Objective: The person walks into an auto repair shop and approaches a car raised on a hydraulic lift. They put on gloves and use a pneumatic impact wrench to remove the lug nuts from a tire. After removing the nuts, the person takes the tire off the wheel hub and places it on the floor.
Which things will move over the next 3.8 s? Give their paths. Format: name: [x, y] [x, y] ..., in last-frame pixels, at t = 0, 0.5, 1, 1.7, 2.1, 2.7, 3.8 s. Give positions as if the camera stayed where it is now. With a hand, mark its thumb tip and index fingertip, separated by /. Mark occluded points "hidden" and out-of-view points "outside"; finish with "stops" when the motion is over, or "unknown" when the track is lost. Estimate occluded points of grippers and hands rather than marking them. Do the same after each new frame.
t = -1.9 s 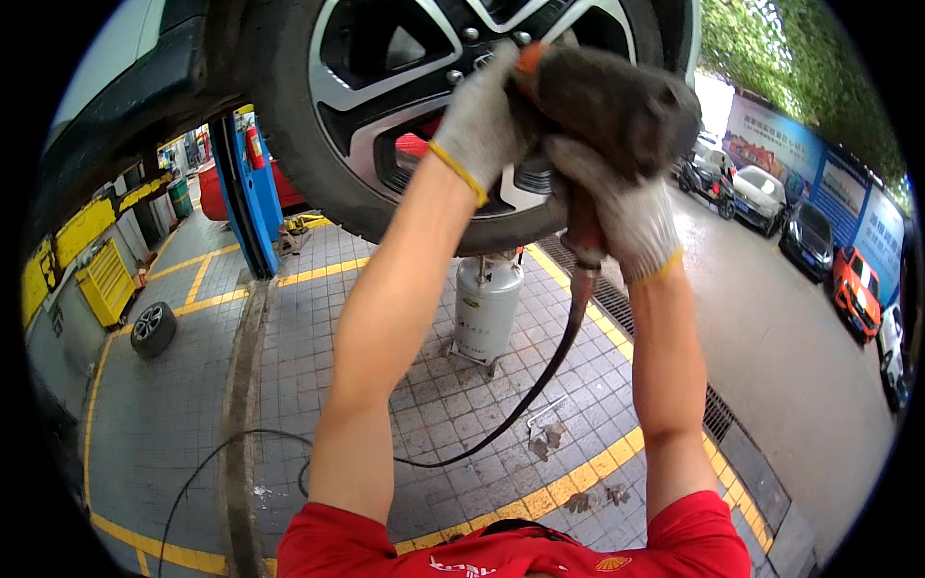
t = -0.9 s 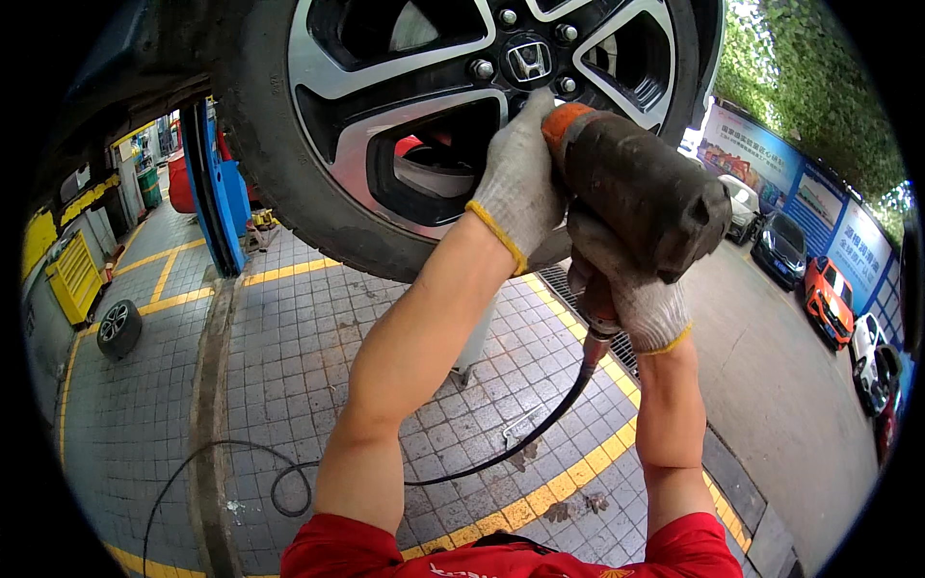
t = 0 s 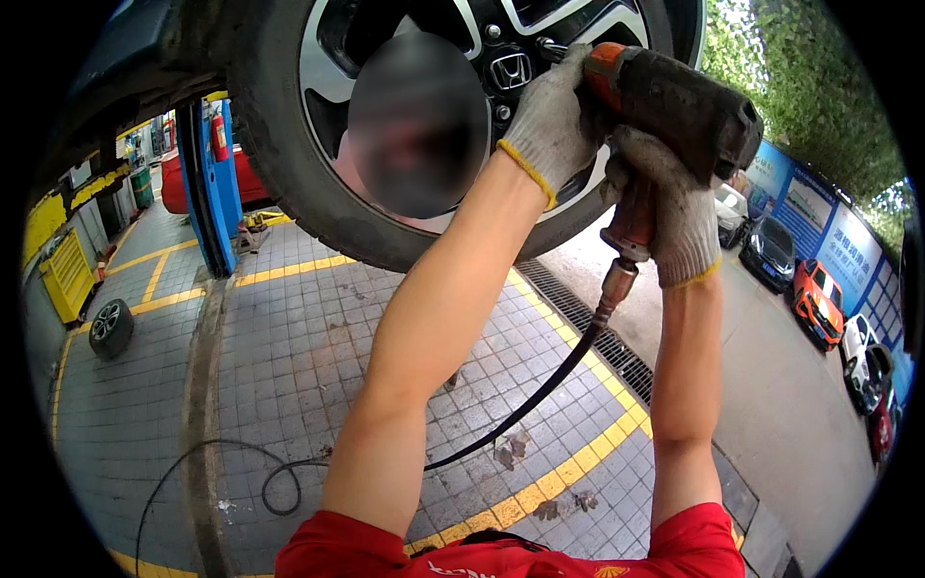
orange and black pneumatic impact wrench: [669, 108] [668, 82] [665, 98] [655, 82] [642, 129] [559, 135] [608, 191]
chrome lug nut socket: [554, 52] [552, 50] [550, 48] hidden hidden hidden [508, 126]
left hand: [572, 46]/[616, 57] [591, 19]/[642, 32] [568, 51]/[607, 53] [562, 25]/[612, 29] [526, 49]/[587, 58] [457, 57]/[518, 66] [521, 120]/[575, 127]
right hand: [626, 141]/[618, 132] [632, 115]/[625, 116] [633, 123]/[621, 108] [612, 117]/[609, 122] [593, 184]/[588, 178] [505, 189]/[511, 189] [559, 228]/[558, 222]

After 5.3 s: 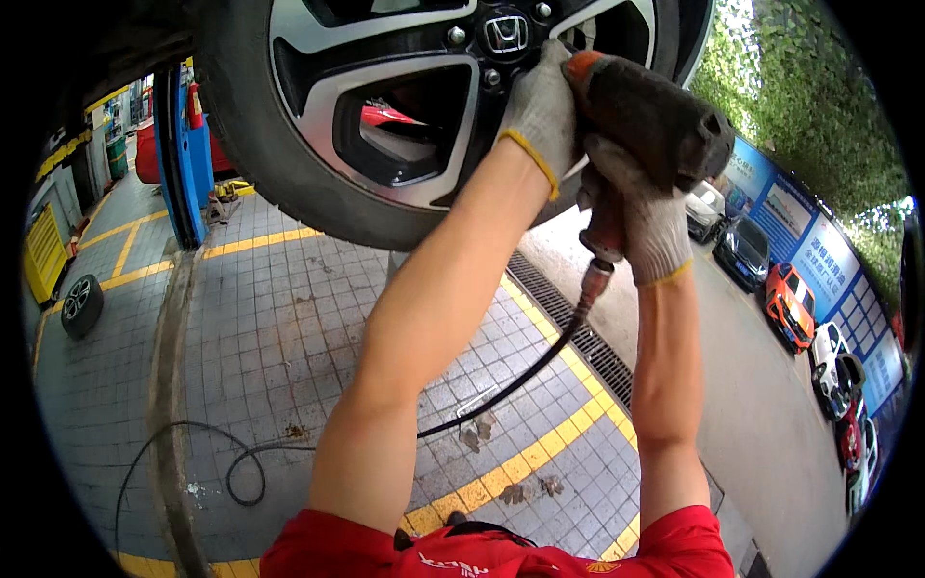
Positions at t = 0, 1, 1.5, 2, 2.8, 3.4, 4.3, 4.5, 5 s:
orange and black pneumatic impact wrench: [646, 118] [670, 59] [628, 27] [620, 17] [568, 83] [399, 445] [270, 382] [234, 349] [227, 267]
chrome lug nut socket: hidden hidden hidden hidden hidden hidden [243, 372] [214, 346] [218, 269]
left hand: [554, 42]/[603, 59] outside/[613, 4] outside outside [465, 2]/[527, 5] [344, 379]/[366, 385] [231, 366]/[242, 359] [209, 344]/[217, 339] [216, 261]/[218, 262]
right hand: [598, 145]/[594, 144] [621, 81]/[613, 80] [582, 72]/[580, 59] [559, 58]/[565, 57] [527, 131]/[532, 118] [410, 433]/[389, 388] [287, 385]/[270, 363] [245, 354]/[234, 334] [225, 270]/[239, 272]

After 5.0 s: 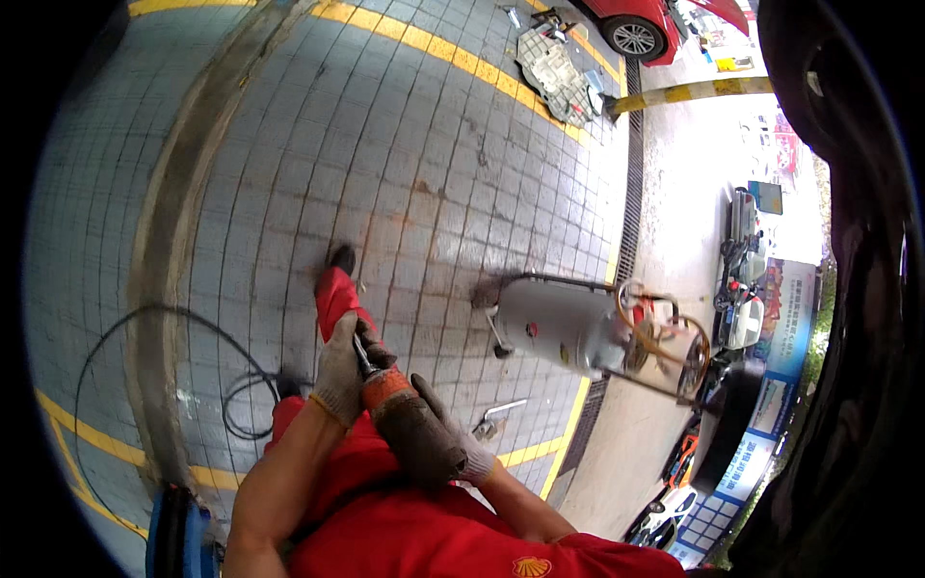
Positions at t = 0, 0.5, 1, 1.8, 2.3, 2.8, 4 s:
orange and black pneumatic impact wrench: [410, 425] [509, 131] [567, 17] [658, 0] [721, 0] outside [806, 23]
chrome lug nut socket: [361, 351] [469, 88] [548, 13] [673, 26] [745, 33] [803, 25] [821, 51]
left hand: [355, 308]/[363, 324] [472, 63]/[475, 71] outside/[558, 2] [686, 32]/[683, 30] [761, 42]/[756, 38] [807, 27]/[799, 13] [778, 20]/[782, 21]
right hand: [405, 430]/[415, 374] [504, 131]/[504, 129] [564, 38]/[542, 34] [653, 1]/[655, 24] [706, 7]/[713, 11] [772, 8]/[776, 5] [799, 30]/[800, 29]

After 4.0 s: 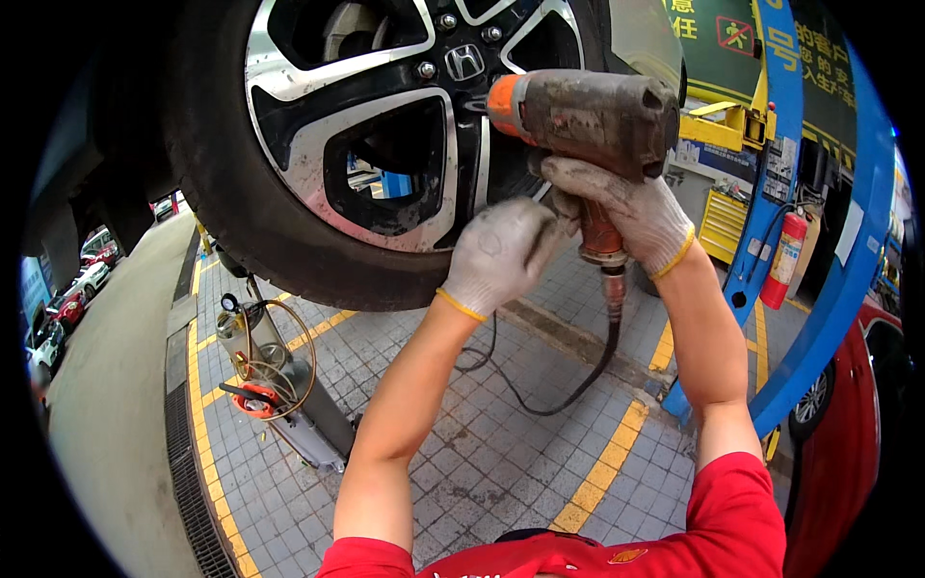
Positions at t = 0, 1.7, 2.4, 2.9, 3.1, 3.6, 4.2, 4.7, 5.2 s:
orange and black pneumatic impact wrench: [585, 118] [623, 74] [551, 58] [634, 107] [634, 105] [624, 94] outside outside [601, 129]
chrome lug nut socket: [476, 105] [474, 40] [492, 64] [502, 79] [507, 81] [501, 82] [438, 16] [453, 63] [466, 109]
left hand: [554, 228]/[546, 216] [501, 19]/[551, 22] [413, 44]/[486, 28] [523, 57]/[573, 66] [521, 55]/[570, 69] [509, 56]/[567, 66] outside outside [470, 81]/[538, 78]
right hand: [558, 169]/[553, 162] [590, 119]/[579, 112] [520, 114]/[514, 113] [601, 145]/[598, 139] [601, 139]/[597, 134] [589, 128]/[586, 122] [551, 43]/[551, 45] [552, 43]/[547, 49] [569, 179]/[569, 169]

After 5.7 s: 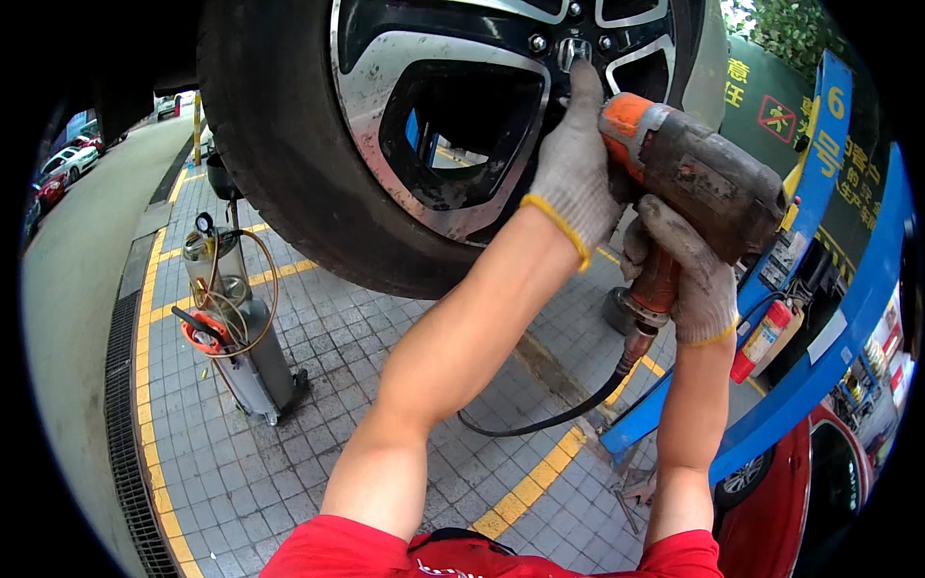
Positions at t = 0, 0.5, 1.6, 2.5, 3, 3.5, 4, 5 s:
orange and black pneumatic impact wrench: [691, 171] [727, 198] [762, 150] [754, 114] [728, 57] [750, 129] [700, 95] [698, 171]
chrome lug nut socket: [585, 105] [596, 99] [641, 58] [624, 42] [605, 36] [581, 29] hidden hidden
left hand: [573, 71]/[637, 104] [617, 86]/[681, 118] [666, 50]/[701, 80] [653, 22]/[693, 51] outside [617, 11]/[678, 47] [562, 2]/[617, 30] [590, 80]/[627, 99]
right hand: [650, 212]/[639, 205] [679, 225]/[671, 213] [725, 169]/[710, 162] [719, 132]/[706, 124] [699, 84]/[687, 84] [709, 168]/[694, 147] [663, 148]/[650, 136] [651, 207]/[645, 187]

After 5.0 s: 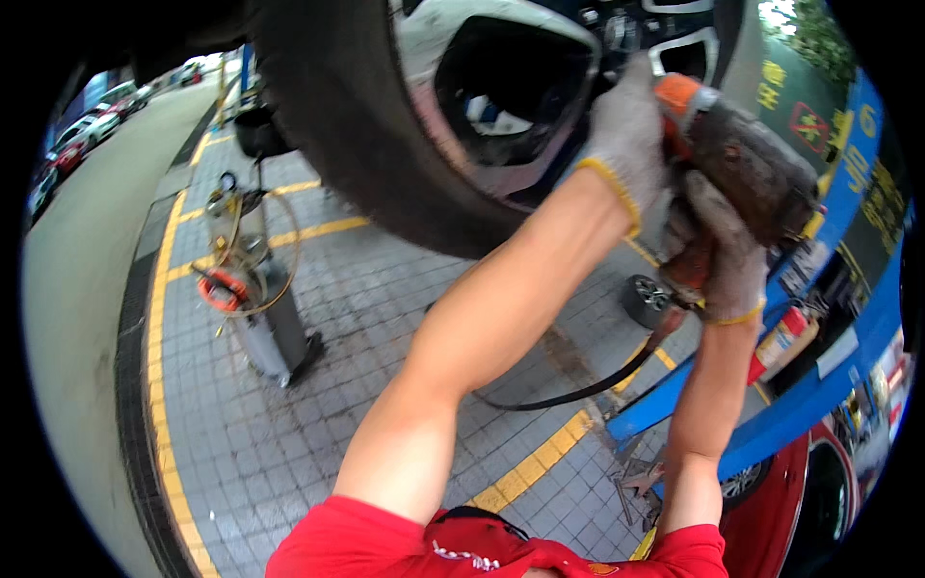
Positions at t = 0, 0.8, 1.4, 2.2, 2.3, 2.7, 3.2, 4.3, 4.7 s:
orange and black pneumatic impact wrench: [737, 159] [614, 442] [530, 498] [504, 398] [502, 391] [499, 331] [482, 273] [527, 265] [542, 265]
left hand: [642, 61]/[675, 83] [538, 321]/[539, 327] [351, 458]/[354, 484] [432, 319]/[431, 339] [425, 317]/[423, 337] [398, 312]/[394, 323] [377, 250]/[372, 256] [464, 209]/[458, 211] [477, 211]/[470, 212]
right hand: [693, 186]/[686, 168] [615, 456]/[609, 415] [531, 504]/[540, 495] [499, 405]/[500, 405] [496, 397]/[497, 398] [491, 332]/[494, 337] [479, 275]/[482, 281] [518, 260]/[519, 266] [536, 258]/[536, 264]

